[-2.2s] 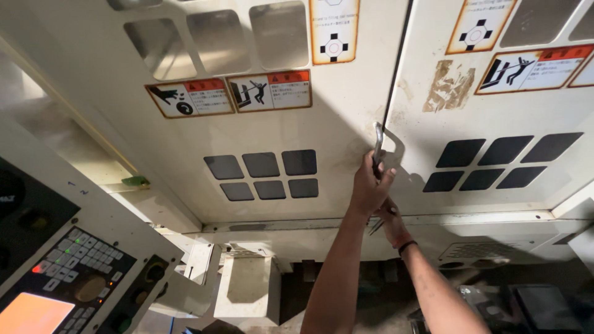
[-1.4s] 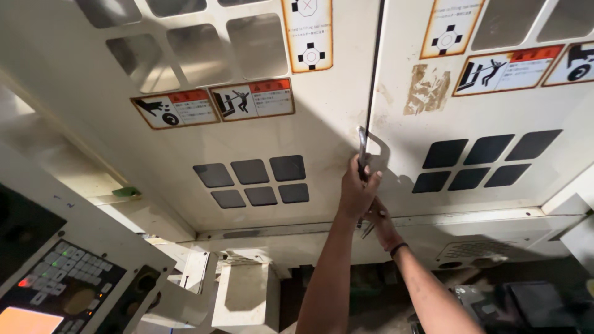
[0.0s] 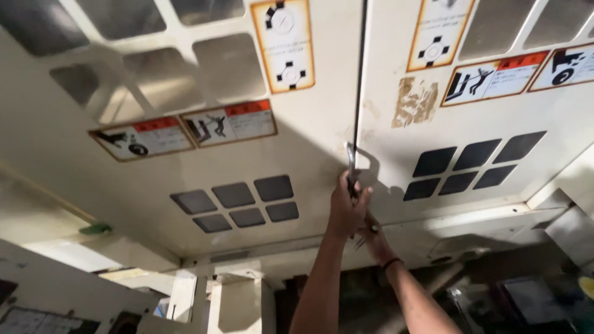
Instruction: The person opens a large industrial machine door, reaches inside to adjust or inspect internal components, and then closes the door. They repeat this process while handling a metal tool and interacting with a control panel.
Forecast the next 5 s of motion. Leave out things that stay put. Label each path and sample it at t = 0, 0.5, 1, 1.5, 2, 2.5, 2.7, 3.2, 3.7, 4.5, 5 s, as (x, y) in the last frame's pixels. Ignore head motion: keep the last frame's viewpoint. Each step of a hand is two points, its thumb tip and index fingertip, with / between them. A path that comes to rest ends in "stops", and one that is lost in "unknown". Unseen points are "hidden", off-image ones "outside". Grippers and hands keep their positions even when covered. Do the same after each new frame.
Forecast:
thin metal tool: (361, 238) (364, 242) (368, 240) (368, 243) stops
right hand: (356, 226)/(357, 203) (359, 225)/(361, 206) (364, 228)/(360, 205) (362, 233)/(356, 213) (360, 233)/(356, 220) (362, 237)/(354, 215) (363, 236)/(355, 214) stops

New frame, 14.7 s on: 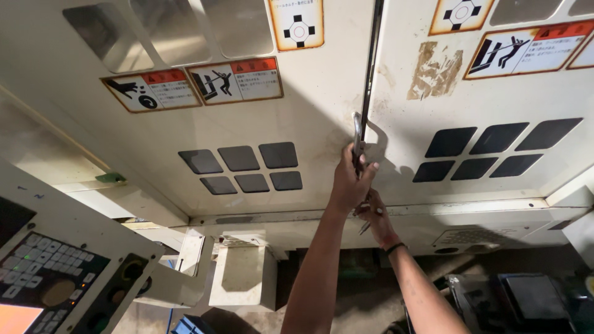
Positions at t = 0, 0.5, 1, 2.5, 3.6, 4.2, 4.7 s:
thin metal tool: (367, 223) (370, 221) (369, 214) (372, 204) (368, 213) (366, 217) (364, 221)
left hand: (376, 165)/(361, 145) (379, 166)/(364, 145) (378, 165)/(364, 144) (380, 153)/(366, 131) (376, 160)/(361, 138) (375, 164)/(361, 142) (372, 166)/(359, 145)
right hand: (364, 214)/(361, 188) (364, 212)/(362, 189) (366, 201)/(363, 191) (366, 192)/(364, 177) (363, 201)/(360, 179) (362, 202)/(363, 178) (359, 207)/(359, 194)

